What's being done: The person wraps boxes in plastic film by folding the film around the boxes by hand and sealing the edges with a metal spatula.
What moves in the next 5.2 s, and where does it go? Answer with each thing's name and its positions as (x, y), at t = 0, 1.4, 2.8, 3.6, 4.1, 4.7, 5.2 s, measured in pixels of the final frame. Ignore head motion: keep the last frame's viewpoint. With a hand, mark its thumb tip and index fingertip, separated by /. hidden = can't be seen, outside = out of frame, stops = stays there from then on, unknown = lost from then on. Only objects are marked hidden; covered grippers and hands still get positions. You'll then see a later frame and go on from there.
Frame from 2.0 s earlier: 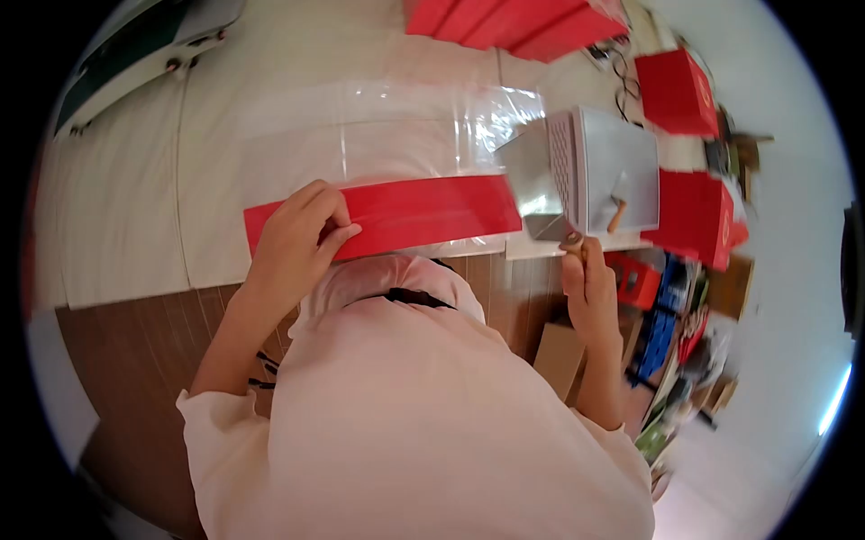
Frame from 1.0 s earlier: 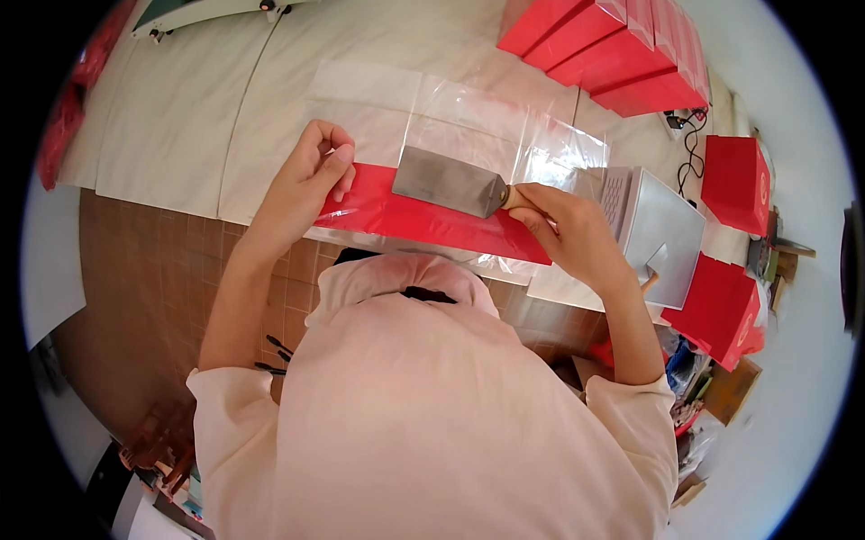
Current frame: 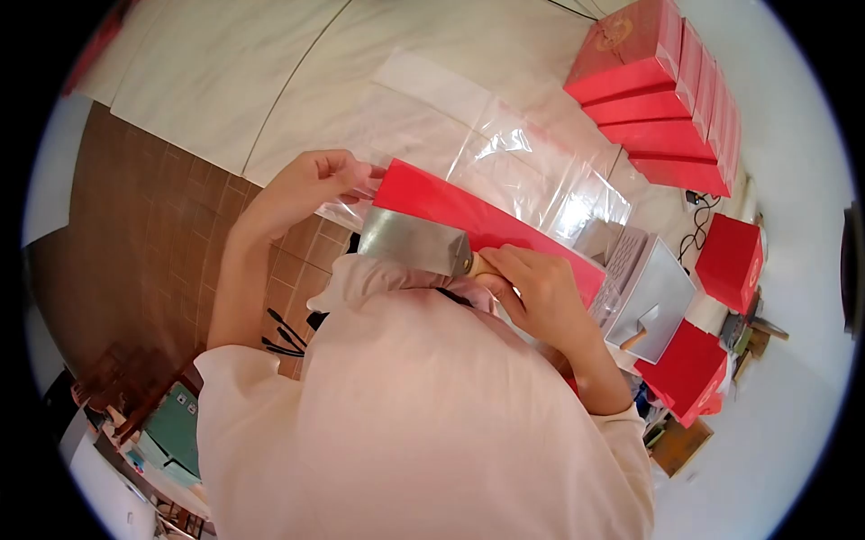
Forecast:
metal spatula with wooden handle: (441, 251) (523, 259) (517, 267) (479, 254) (576, 231) (641, 301) (649, 309)
left hand: (363, 159)/(362, 184) (365, 160)/(345, 183) (361, 154)/(352, 182) (365, 156)/(350, 184) (357, 154)/(351, 176) (399, 238)/(422, 203) (332, 184)/(322, 160)
right hand: (480, 279)/(486, 261) (543, 300)/(553, 280) (543, 300)/(547, 277) (500, 285)/(508, 274) (573, 258)/(578, 255) (625, 311)/(625, 308) (643, 281)/(621, 265)

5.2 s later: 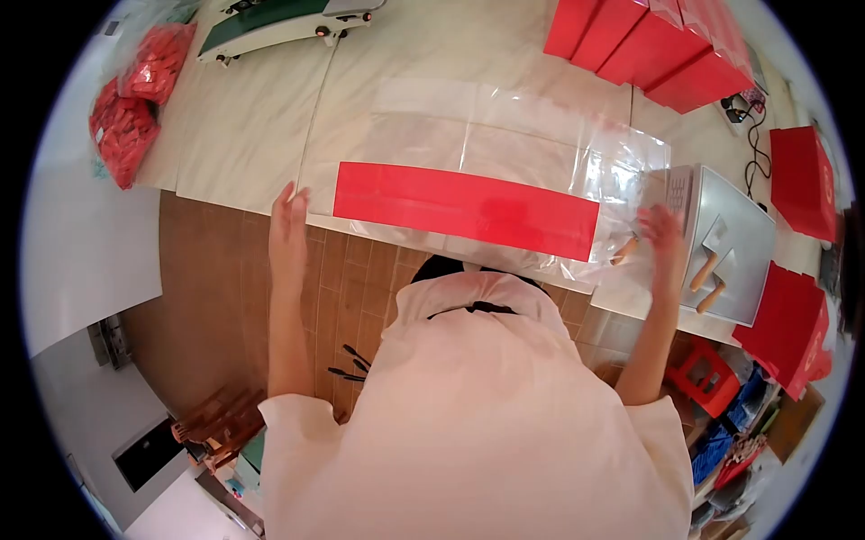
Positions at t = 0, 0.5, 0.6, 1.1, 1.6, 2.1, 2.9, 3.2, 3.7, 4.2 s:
red box wrapped in clear film: (468, 207) (464, 205) (465, 204) (466, 206) (466, 205) (463, 202) (457, 203) (461, 204) (468, 201) (436, 198)
left hand: (297, 196)/(300, 184) (332, 175)/(326, 193) (333, 175)/(325, 193) (329, 175)/(324, 193) (322, 174)/(322, 191) (292, 168)/(318, 179) (339, 180)/(334, 188) (335, 180)/(336, 188) (290, 162)/(310, 156) (356, 210)/(378, 214)
right hand: (677, 212)/(653, 204) (625, 221)/(621, 216) (625, 225)/(617, 222) (620, 232)/(609, 240) (650, 238)/(635, 242) (629, 208)/(621, 210) (603, 231)/(593, 231) (603, 228)/(593, 229) (610, 211)/(648, 199) (408, 226)/(393, 157)

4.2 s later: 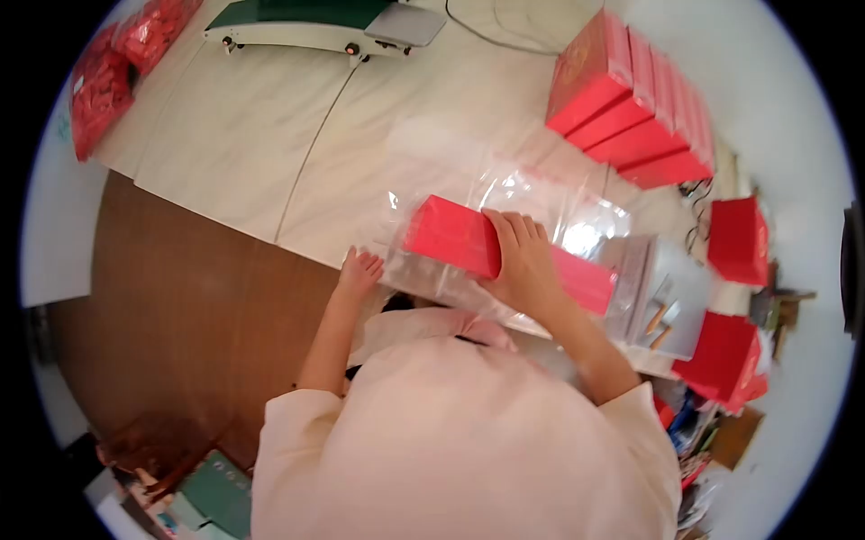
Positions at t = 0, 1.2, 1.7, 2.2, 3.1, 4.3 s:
red box wrapped in clear film: (503, 252) (496, 231) (506, 230) (481, 225) (491, 230) (479, 219)
metal spatula with wooden handle: (668, 324) (668, 324) (683, 302) (627, 314) (610, 301) (595, 324)
left hand: (351, 244)/(369, 252) (404, 154)/(388, 130) (615, 297)/(606, 291) (569, 272)/(562, 275) (566, 310)/(576, 295) (561, 269)/(557, 259)
right hand: (474, 275)/(486, 211) (663, 322)/(677, 318) (674, 325)/(674, 322) (634, 332)/(640, 322) (618, 321)/(624, 315) (615, 344)/(619, 327)

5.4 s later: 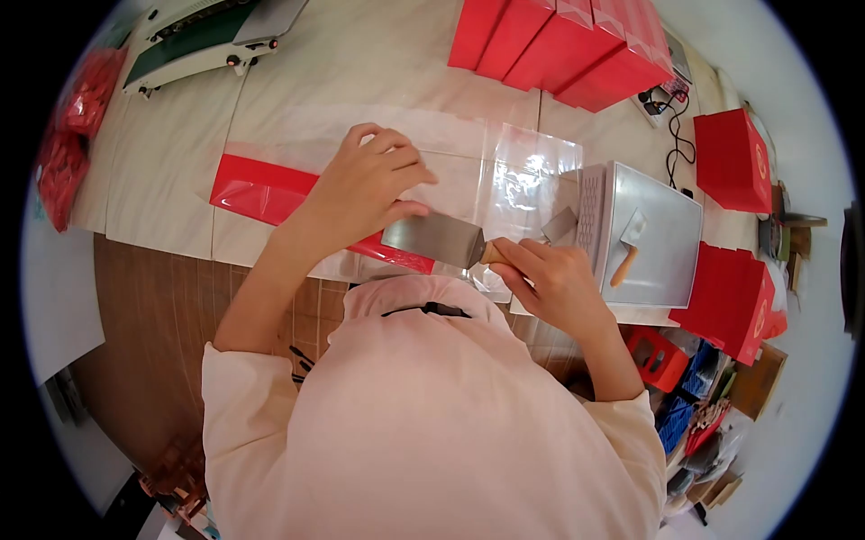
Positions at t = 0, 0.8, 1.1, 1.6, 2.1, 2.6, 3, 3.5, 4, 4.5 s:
red box wrapped in clear film: (319, 205) (333, 211) (333, 211) (326, 210) (294, 203) (285, 182) (313, 213) (336, 224) (339, 226) (323, 222)
metal spatula with wooden handle: (630, 244) (630, 244) (630, 244) (630, 244) (630, 244) (630, 244) (630, 244) (630, 237) (517, 268) (469, 303)
metal spatula with wooden handle: (456, 243) (622, 255) (664, 279) (640, 292) stops
left hand: (417, 207)/(425, 183) (230, 168)/(218, 124) (161, 209)/(157, 181) (238, 164)/(255, 151) (251, 281)/(258, 263) (202, 157)/(219, 136) (195, 192)/(225, 174) (368, 247)/(357, 259) (408, 262)/(394, 259) (389, 249)/(372, 252)
right hand: (501, 268)/(500, 246) (648, 271)/(642, 266) (663, 293)/(654, 297) (453, 280)/(477, 242) (373, 147)/(395, 126) (452, 221)/(434, 202) (435, 228)/(422, 204) (629, 250)/(635, 255) (549, 305)/(556, 297) (499, 333)/(508, 322)

